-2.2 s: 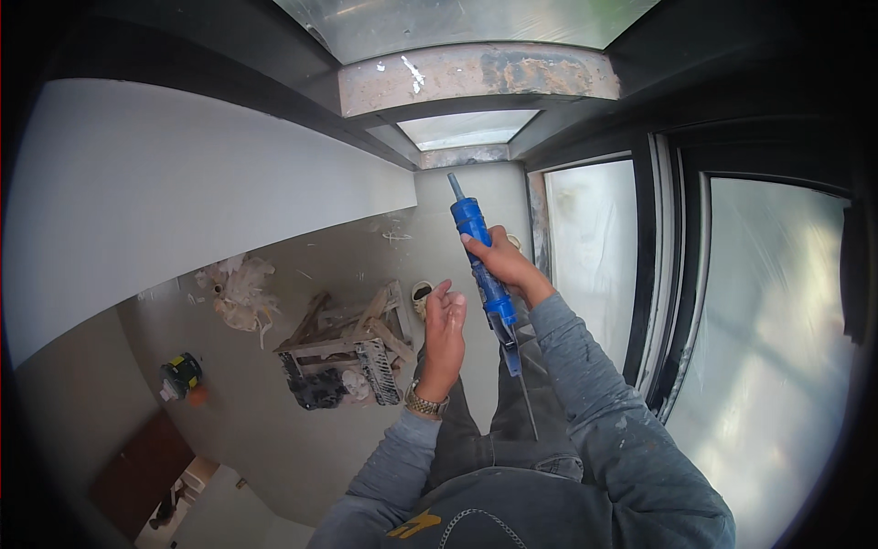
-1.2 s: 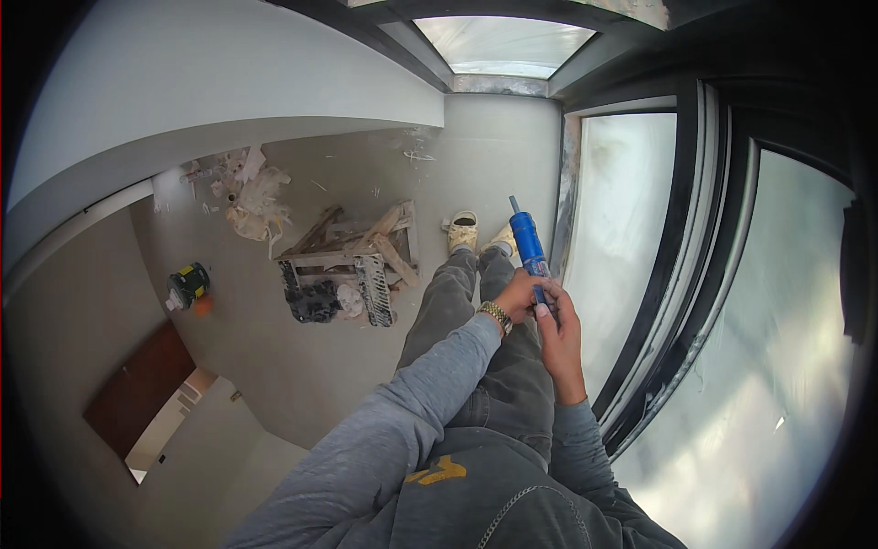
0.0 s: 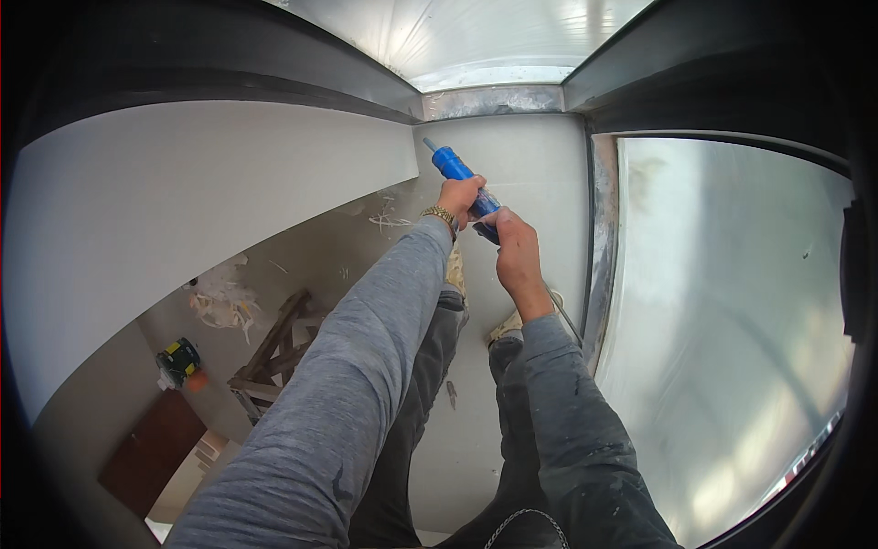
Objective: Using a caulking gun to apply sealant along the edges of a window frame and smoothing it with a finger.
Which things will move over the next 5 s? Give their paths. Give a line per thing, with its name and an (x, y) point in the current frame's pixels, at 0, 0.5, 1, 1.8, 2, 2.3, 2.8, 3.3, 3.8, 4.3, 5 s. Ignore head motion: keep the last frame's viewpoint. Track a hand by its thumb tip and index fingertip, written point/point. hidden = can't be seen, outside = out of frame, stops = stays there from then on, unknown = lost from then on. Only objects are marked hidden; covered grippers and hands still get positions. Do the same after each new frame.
blue caulking gun: (471, 189) (455, 168) (450, 166) (456, 161) (459, 160) (457, 159) (458, 160) (459, 160) (460, 164) (457, 169) (452, 176)
left hand: (483, 178)/(479, 182) (471, 156)/(464, 167) (462, 158)/(459, 166) (464, 154)/(462, 162) (466, 154)/(464, 160) (464, 152)/(462, 155) (465, 151)/(462, 158) (466, 151)/(462, 155) (467, 150)/(463, 156) (463, 150)/(459, 156) (456, 153)/(451, 159)
right hand: (503, 212)/(487, 224) (476, 176)/(466, 197) (462, 173)/(455, 195) (456, 173)/(457, 188) (461, 171)/(460, 189) (464, 173)/(470, 193) (469, 177)/(476, 197) (477, 185)/(481, 201) (481, 192)/(486, 210) (484, 206)/(493, 223) (485, 230)/(487, 247)

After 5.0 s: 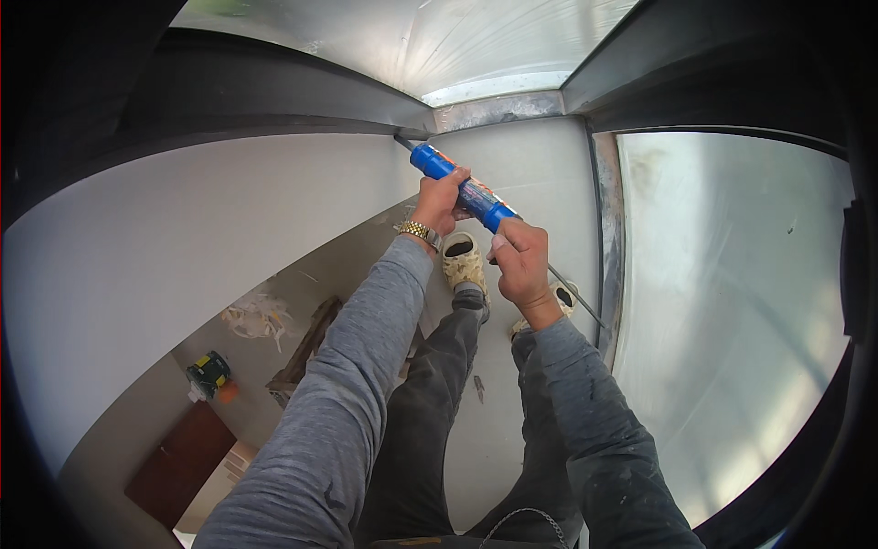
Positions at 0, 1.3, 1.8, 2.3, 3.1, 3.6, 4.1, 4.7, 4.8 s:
blue caulking gun: (466, 191) (457, 200) (451, 204) (453, 206) (447, 205) (433, 195) (427, 189) (379, 182) (357, 172)
left hand: (468, 168)/(464, 173) (454, 174)/(446, 181) (449, 176)/(440, 182) (448, 176)/(435, 182) (443, 173)/(424, 181) (435, 167)/(418, 176) (429, 164)/(413, 172) (401, 141)/(398, 160) (392, 132)/(390, 151)
right hand: (498, 238)/(501, 252) (490, 295)/(512, 305) (470, 319)/(480, 312) (467, 317)/(470, 307) (462, 334)/(480, 332) (450, 361)/(478, 361) (447, 405)/(490, 415) (408, 528)/(470, 537) outside

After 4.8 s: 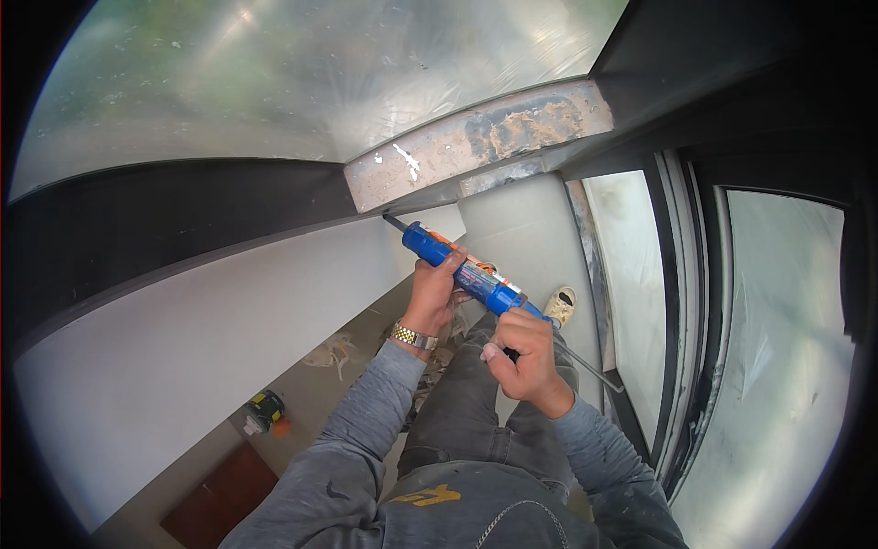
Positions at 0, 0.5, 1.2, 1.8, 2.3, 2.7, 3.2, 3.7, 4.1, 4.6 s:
blue caulking gun: (465, 269) (454, 287) (435, 321) (410, 350) (381, 387) (377, 392) (371, 408) (309, 498) outside hidden
left hand: (464, 247)/(461, 251) (455, 258)/(449, 260) (445, 277)/(427, 274) (423, 290)/(421, 273) (391, 304)/(399, 281) (389, 310)/(397, 283) (385, 316)/(390, 284) (308, 389)/(348, 323) (214, 502)/(268, 392) unknown
right hand: (489, 351)/(504, 355) (480, 383)/(502, 389) (486, 435)/(492, 445) (512, 497)/(510, 490) outside outside/(459, 525) outside unknown

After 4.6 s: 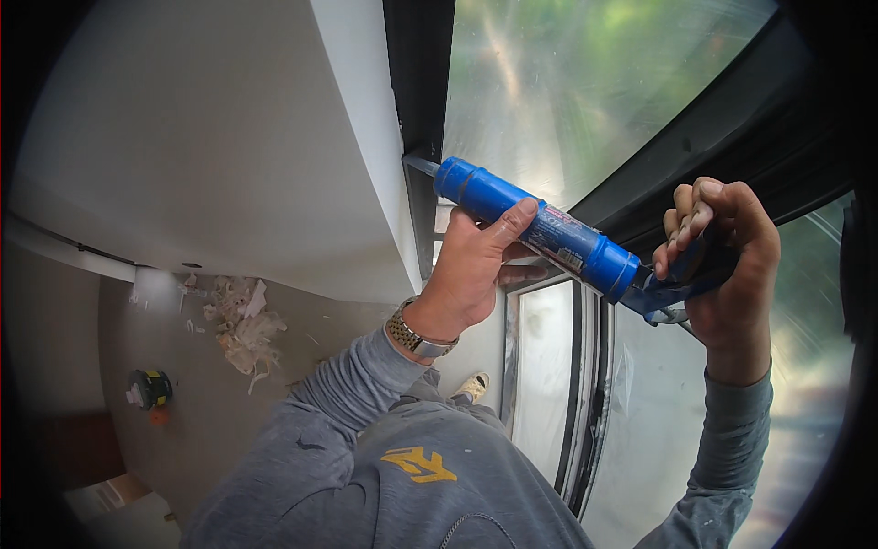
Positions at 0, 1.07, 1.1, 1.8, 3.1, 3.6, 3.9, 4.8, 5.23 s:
blue caulking gun: (546, 231) (549, 318) (548, 314) (590, 386) (496, 358) (489, 363) (483, 356) (473, 350) (472, 347)
left hand: (528, 205)/(522, 207) (533, 293)/(537, 283) (532, 292)/(537, 282) (594, 401)/(606, 338) outside (453, 271)/(445, 253) (414, 179)/(401, 131) (399, 166)/(375, 101) (454, 414)/(445, 391)
right hand: (718, 185)/(706, 231) (750, 332)/(716, 335) (750, 331)/(718, 332) (590, 501)/(604, 440) (484, 363)/(495, 347) (476, 370)/(485, 355) (471, 364)/(478, 348) (463, 358)/(469, 343) (463, 354)/(467, 339)

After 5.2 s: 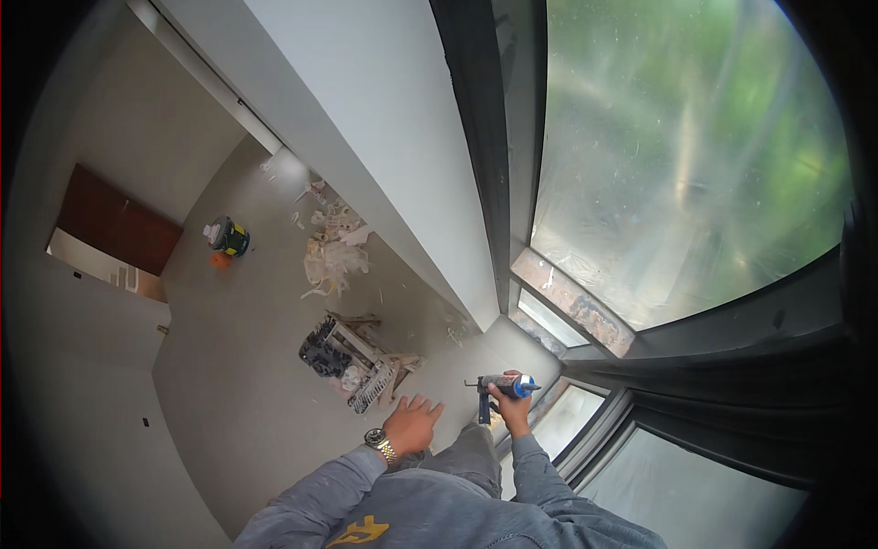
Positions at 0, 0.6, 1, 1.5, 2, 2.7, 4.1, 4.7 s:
blue caulking gun: (503, 387) (306, 374) (254, 409) (233, 438) (304, 498) (384, 515) (371, 537) (383, 541)
left hand: (428, 430)/(440, 404) (273, 446)/(263, 435) (240, 450)/(237, 440) (250, 464)/(226, 445) (312, 497)/(321, 504) (382, 509)/(399, 513) (369, 532)/(386, 532) (373, 537)/(390, 536)
right hand: (489, 387)/(505, 377) (304, 367)/(310, 360) (240, 403)/(250, 397) (217, 428)/(229, 427) (176, 485)/(171, 473) (452, 353)/(468, 346) (339, 367)/(352, 366) (220, 391)/(231, 388)

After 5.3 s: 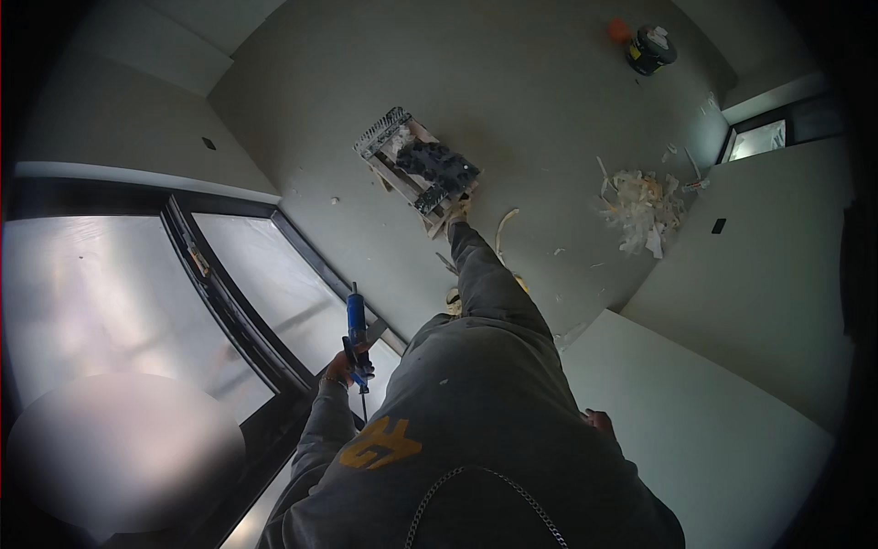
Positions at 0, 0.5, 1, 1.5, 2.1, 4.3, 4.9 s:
blue caulking gun: (358, 338) (379, 318) (458, 287) (548, 260) (476, 161) (518, 71) (484, 74)
left hand: (368, 346)/(367, 352) (391, 320)/(388, 333) (391, 300)/(391, 312) (550, 240)/(551, 264) (495, 146)/(505, 168) (514, 46)/(526, 56) (478, 57)/(488, 61)
right hand: (608, 399)/(602, 398) (588, 166)/(581, 165) outside outside outside (373, 10)/(381, 11) (439, 112)/(444, 119)

